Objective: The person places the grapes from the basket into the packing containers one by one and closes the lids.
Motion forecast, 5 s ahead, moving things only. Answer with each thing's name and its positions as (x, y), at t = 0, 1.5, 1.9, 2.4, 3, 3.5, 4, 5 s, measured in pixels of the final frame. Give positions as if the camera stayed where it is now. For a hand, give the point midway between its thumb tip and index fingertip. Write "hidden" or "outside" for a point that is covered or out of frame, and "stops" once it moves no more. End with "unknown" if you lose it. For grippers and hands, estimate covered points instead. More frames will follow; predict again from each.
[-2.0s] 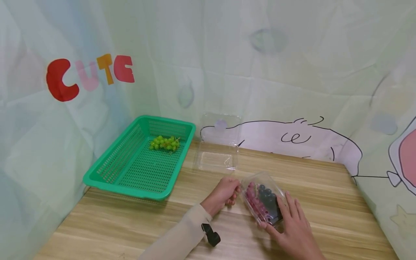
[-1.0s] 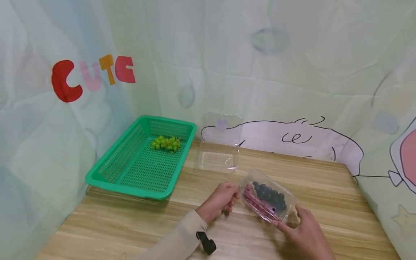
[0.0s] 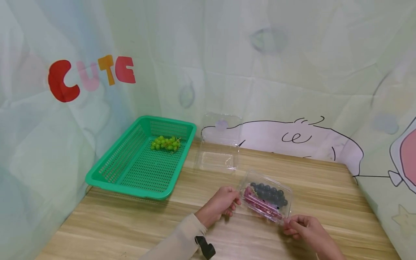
clear plastic box of red and black grapes: (266, 198) (269, 181) (270, 177) (270, 172) (270, 169) (269, 168) (270, 166) (270, 164)
left hand: (230, 197) (240, 186) (241, 182) (242, 178) (243, 175) (244, 174) (244, 172) (245, 171)
right hand: (277, 222) (281, 200) (282, 193) (281, 189) (282, 184) (281, 182) (281, 180) (281, 177)

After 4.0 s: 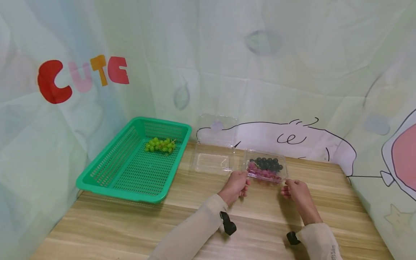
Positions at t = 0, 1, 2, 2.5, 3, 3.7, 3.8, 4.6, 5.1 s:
left hand: (240, 174) (240, 172) (240, 172) (240, 173) (241, 174) (240, 174) (240, 173) (234, 164) (221, 160)
right hand: (276, 181) (276, 178) (276, 178) (276, 178) (278, 178) (277, 179) (275, 177) (261, 172) (256, 172)

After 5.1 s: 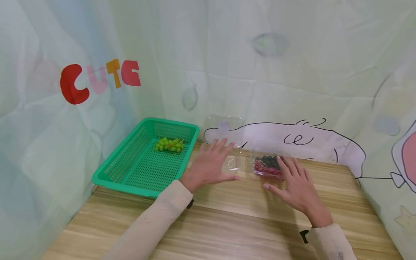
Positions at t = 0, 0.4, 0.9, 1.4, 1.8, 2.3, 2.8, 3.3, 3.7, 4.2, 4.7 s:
left hand: (228, 159) (214, 154) (205, 149) (194, 140) (187, 135) (181, 133) (177, 130) (174, 128) (173, 127) (170, 130) (169, 135)
right hand: (263, 171) (256, 168) (248, 167) (239, 162) (232, 160) (229, 159) (226, 156) stops

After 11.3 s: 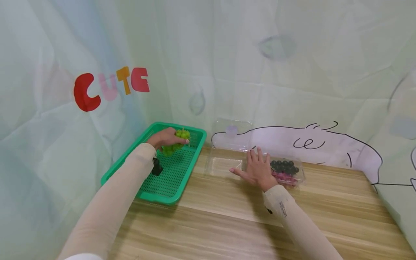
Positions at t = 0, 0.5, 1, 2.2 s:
bunch of green grapes: (176, 142) (183, 138) (189, 134) (205, 134)
left hand: (176, 142) (183, 138) (188, 135) (203, 134)

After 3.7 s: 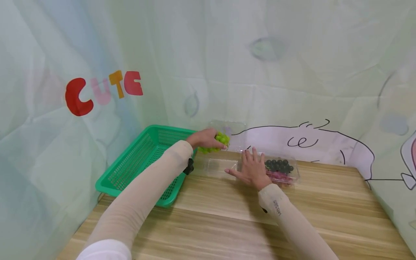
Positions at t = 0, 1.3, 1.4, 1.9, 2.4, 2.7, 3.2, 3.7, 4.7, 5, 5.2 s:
bunch of green grapes: (214, 144) (222, 150) (222, 151) (224, 153) (225, 154) (225, 155) (225, 157) (226, 160) stops
left hand: (214, 147) (222, 151) (222, 152) (223, 154) (223, 156) (223, 158) (223, 159) (223, 164) stops

